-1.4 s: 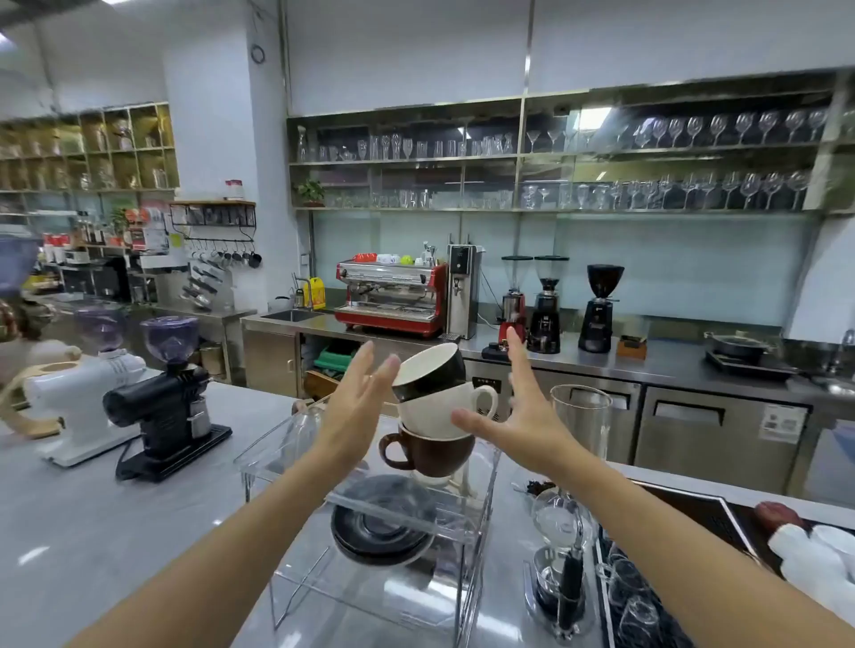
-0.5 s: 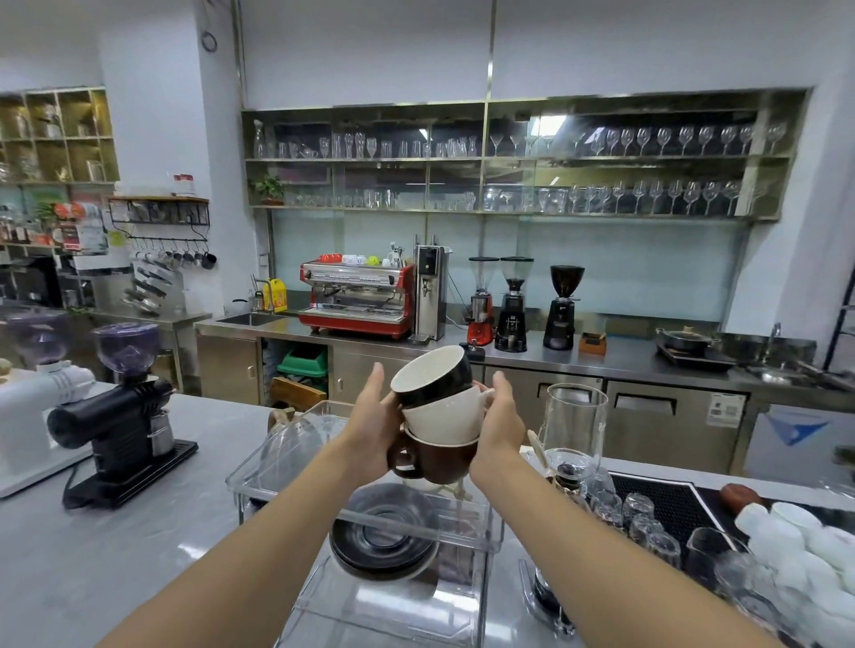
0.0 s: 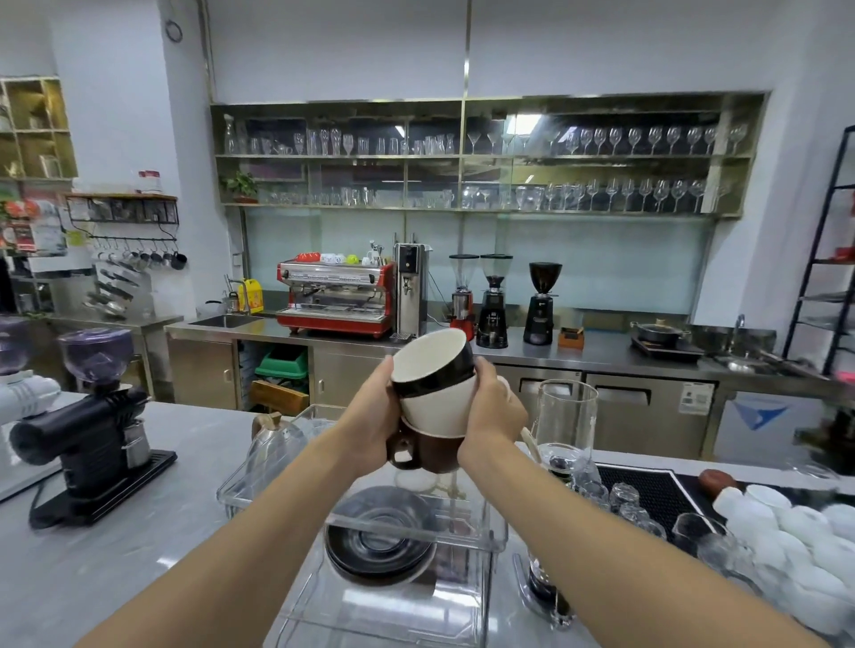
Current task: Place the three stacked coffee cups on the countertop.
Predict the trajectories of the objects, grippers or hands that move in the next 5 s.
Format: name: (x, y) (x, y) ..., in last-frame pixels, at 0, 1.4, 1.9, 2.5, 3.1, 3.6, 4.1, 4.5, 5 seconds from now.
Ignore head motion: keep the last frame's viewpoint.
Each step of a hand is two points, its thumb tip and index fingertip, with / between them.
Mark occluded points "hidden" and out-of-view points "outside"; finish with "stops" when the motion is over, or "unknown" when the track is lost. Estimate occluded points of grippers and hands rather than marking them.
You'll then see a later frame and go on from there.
black coffee cup with white interior: (432, 363) (614, 497) (587, 550) (560, 610) (548, 625) stops
white coffee cup: (438, 408) (639, 564) (612, 616) outside outside outside outside stops
brown coffee cup with white interior: (436, 450) (642, 616) outside outside outside outside stops
left hand: (396, 356)/(442, 369) (569, 491)/(603, 500) (546, 539)/(585, 553) (528, 603)/(559, 606) (508, 620)/(541, 622) (505, 621)/(532, 625) (509, 619)/(529, 623) (507, 630)/(530, 617) outside
right hand: (474, 360)/(466, 386) (664, 481)/(647, 509) (624, 531)/(627, 554) (591, 590)/(595, 606) (578, 608)/(579, 618) (581, 603)/(571, 610) (583, 601)/(579, 620) (613, 610)/(592, 619) outside

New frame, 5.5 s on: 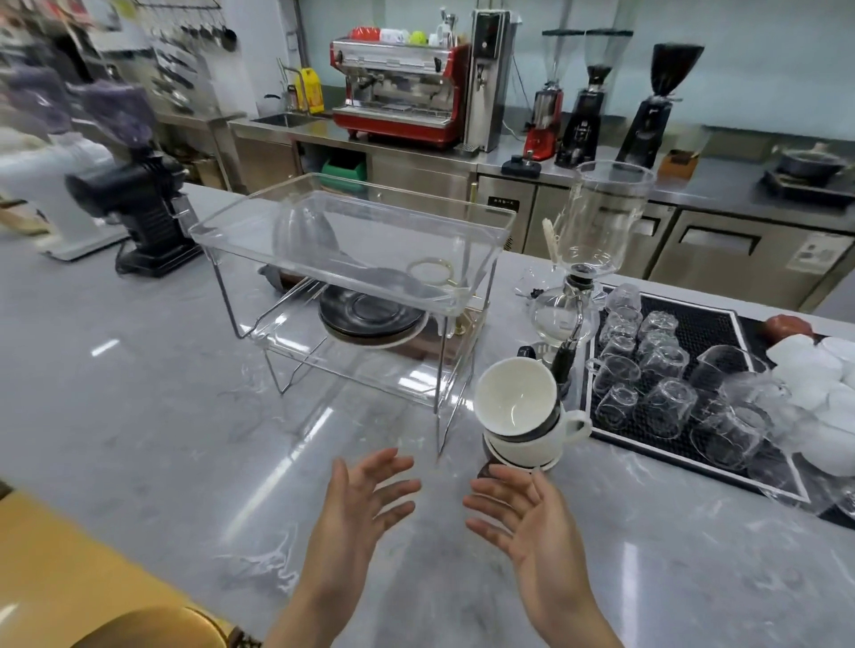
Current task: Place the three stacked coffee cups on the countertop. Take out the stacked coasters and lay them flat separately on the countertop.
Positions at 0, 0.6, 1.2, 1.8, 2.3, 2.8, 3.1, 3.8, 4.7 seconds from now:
black saucer: (373, 306) (373, 306) (373, 306) (368, 301) (378, 307) (362, 308) (343, 333) (312, 444) (448, 554)
brown saucer: hidden hidden (333, 329) (345, 331) (354, 341) (336, 344) (311, 378) (263, 515) hidden
left hand: (341, 458)/(394, 454) (259, 394)/(319, 394) (260, 302)/(298, 300) (301, 245)/(329, 255) (296, 253)/(347, 272) (281, 253)/(333, 258) (246, 283)/(308, 283) (183, 389)/(262, 382) (347, 461)/(410, 472)
right hand: (533, 470)/(489, 474) (396, 411)/(371, 419) (375, 318)/(357, 314) (414, 285)/(419, 275) (415, 312)/(422, 312) (405, 287)/(411, 271) (387, 304)/(376, 291) (363, 418)/(375, 389) (522, 561)/(520, 524)

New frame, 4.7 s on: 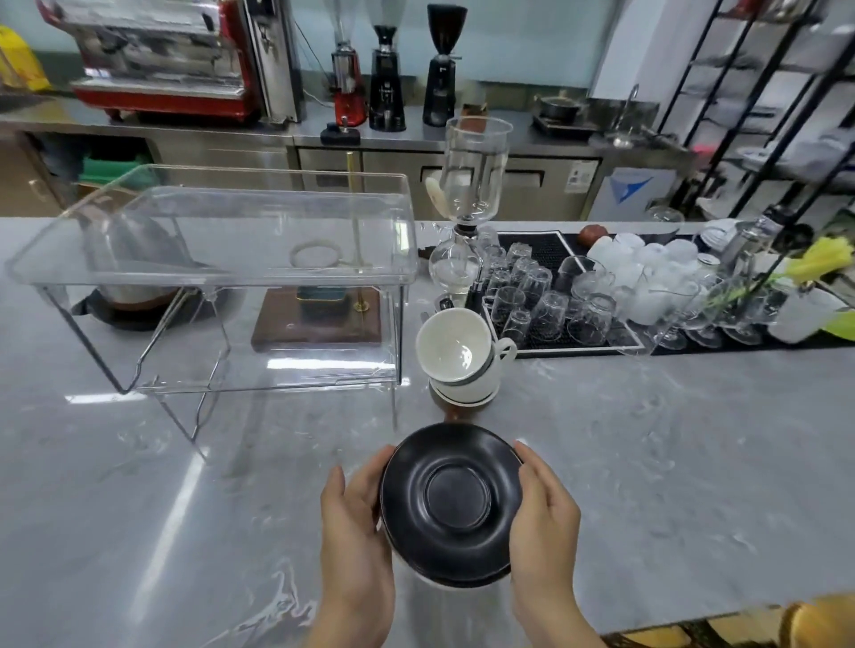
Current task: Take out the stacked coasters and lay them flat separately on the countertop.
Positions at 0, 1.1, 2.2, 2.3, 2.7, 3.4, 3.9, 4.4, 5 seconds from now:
black saucer: (454, 500) (592, 411) (578, 390) (577, 391) (578, 389) (586, 388) (582, 388) (584, 389) (600, 390)
white saucer: hidden hidden (670, 347) (671, 354) (685, 371) (697, 376) stops
left hand: (337, 465)/(400, 447) (517, 399)/(538, 388) (537, 393)/(532, 368) (535, 394)/(526, 371) (537, 393)/(528, 374) (541, 399)/(544, 421) (542, 393)/(538, 414) (545, 399)/(543, 418) (558, 401)/(555, 421)
right hand: (524, 469)/(509, 443) (628, 390)/(614, 375) (609, 375)/(597, 357) (608, 376)/(596, 355) (612, 371)/(598, 354) (623, 375)/(620, 374) (601, 374)/(632, 391) (602, 377)/(637, 391) (623, 376)/(660, 393)

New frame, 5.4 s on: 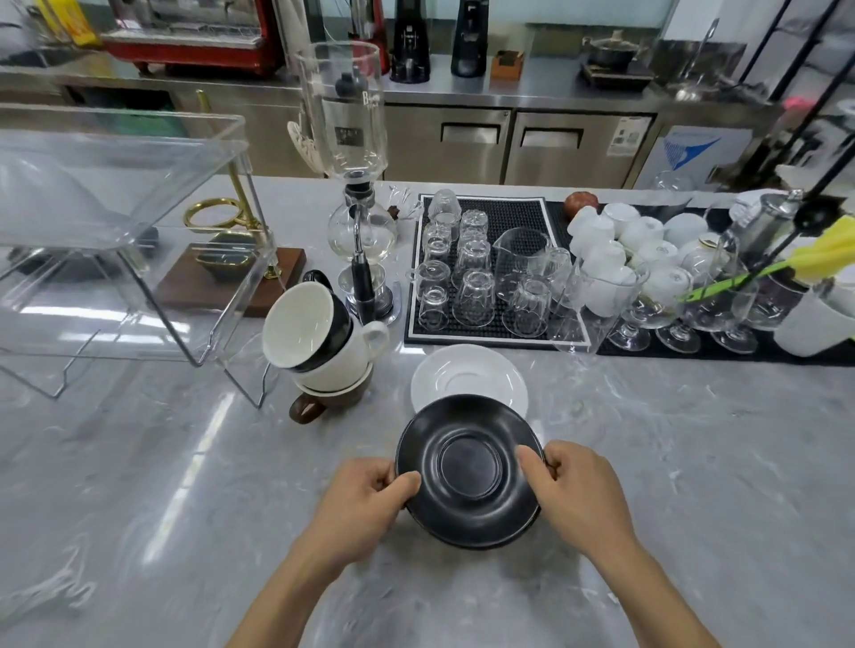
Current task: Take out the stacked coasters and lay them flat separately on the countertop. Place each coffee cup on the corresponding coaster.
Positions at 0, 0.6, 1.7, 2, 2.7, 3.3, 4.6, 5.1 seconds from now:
black saucer: (469, 469) (470, 547) (471, 552) (471, 549) (366, 527) (329, 542) (326, 565) (326, 565)
left hand: (414, 475)/(391, 505) (407, 561)/(389, 594) (408, 531)/(372, 570) (407, 533)/(371, 569) (262, 533)/(220, 587) (205, 536)/(155, 585) (202, 486)/(199, 447) (229, 437)/(231, 375)
right hand: (522, 449)/(562, 488) (516, 528)/(561, 575) (519, 530)/(565, 577) (518, 532)/(565, 580) (383, 491)/(427, 530) (315, 494)/(346, 530) (279, 474)/(307, 439) (300, 426)/(339, 345)

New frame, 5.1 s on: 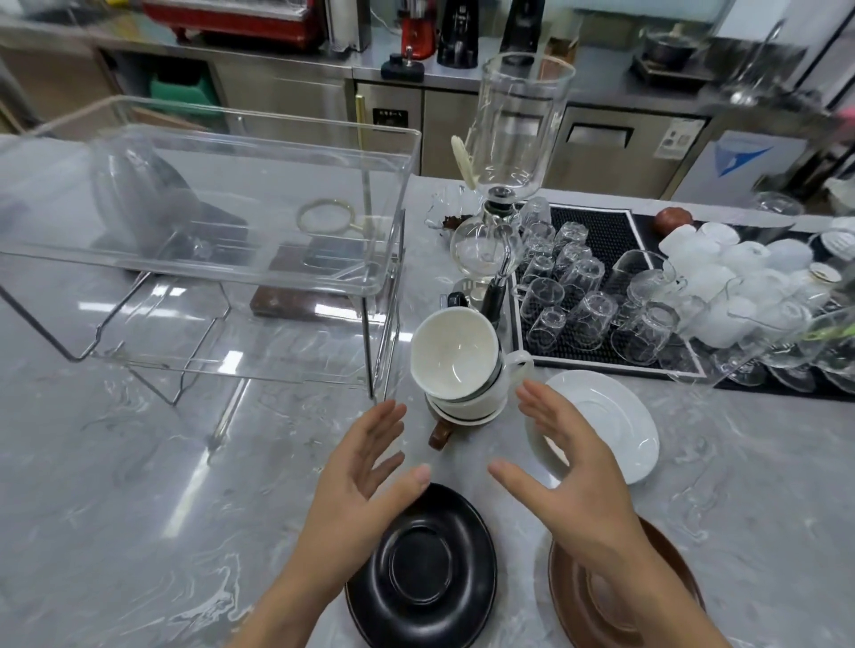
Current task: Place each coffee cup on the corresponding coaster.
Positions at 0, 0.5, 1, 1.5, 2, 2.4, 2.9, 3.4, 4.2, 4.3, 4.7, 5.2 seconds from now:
black coffee cup with white interior: (456, 354) (456, 354) (455, 354) (455, 356) (477, 403) (448, 495) (432, 553) (421, 558) (422, 561) stops
left hand: (429, 481)/(399, 405) (475, 426)/(414, 352) (472, 413)/(426, 348) (474, 420)/(428, 342) (460, 486)/(436, 392) (396, 528)/(399, 486) (375, 584)/(381, 548) (380, 576)/(370, 543) (374, 564)/(371, 548) (374, 567)/(373, 549) (376, 572)/(375, 539) (377, 553)/(374, 511)
right hand: (488, 469)/(519, 384) (469, 403)/(504, 310) (456, 400)/(480, 305) (460, 410)/(483, 309) (478, 485)/(510, 352) (453, 589)/(472, 450) (439, 644)/(443, 518) (465, 547)/(442, 515) (466, 551)/(452, 504) (468, 550)/(450, 505) (463, 555)/(449, 515) (464, 550)/(465, 512)

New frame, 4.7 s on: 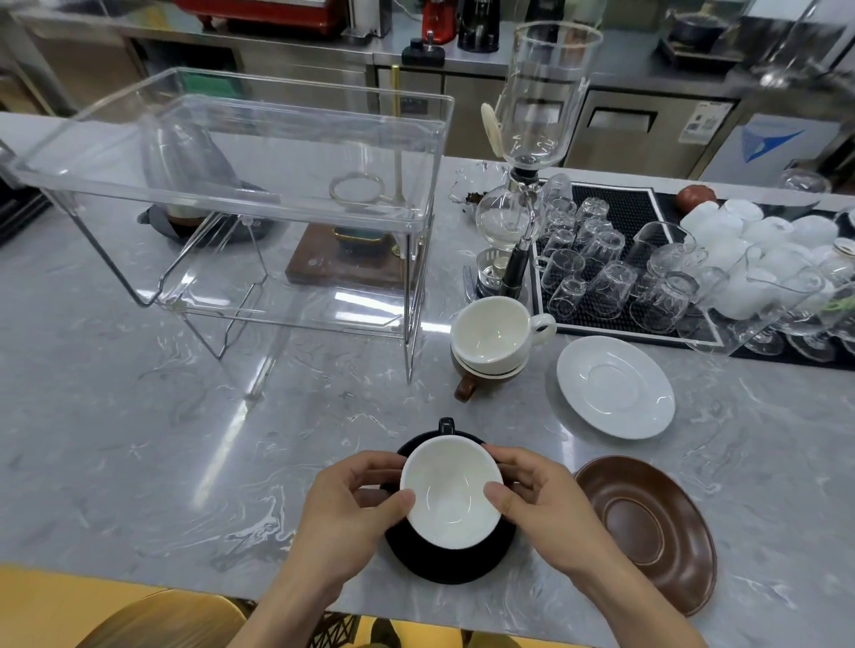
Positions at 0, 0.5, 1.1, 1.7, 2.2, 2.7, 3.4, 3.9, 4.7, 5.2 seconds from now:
black coffee cup with white interior: (452, 492) (453, 492) (469, 462) stops
white coffee cup: (492, 334) (492, 334) (492, 334) (494, 332) (491, 335) (498, 320) (604, 324) (643, 330) (621, 359) (621, 366)
left hand: (409, 500)/(409, 471) (411, 481)/(409, 442) (489, 420)/(451, 347) (523, 366)/(465, 296) (526, 369)/(458, 298) (530, 361)/(466, 287) (576, 320)/(572, 301) (609, 327)/(613, 305) (593, 349)/(607, 337) (592, 358)/(607, 343)
right hand: (488, 489)/(476, 452) (489, 484)/(490, 451) (548, 408)/(551, 384) (553, 323)/(553, 303) (538, 323)/(535, 315) (552, 310)/(548, 306) (669, 322)/(664, 319) (705, 324)/(695, 324) (660, 349)/(654, 352) (658, 358)/(654, 364)

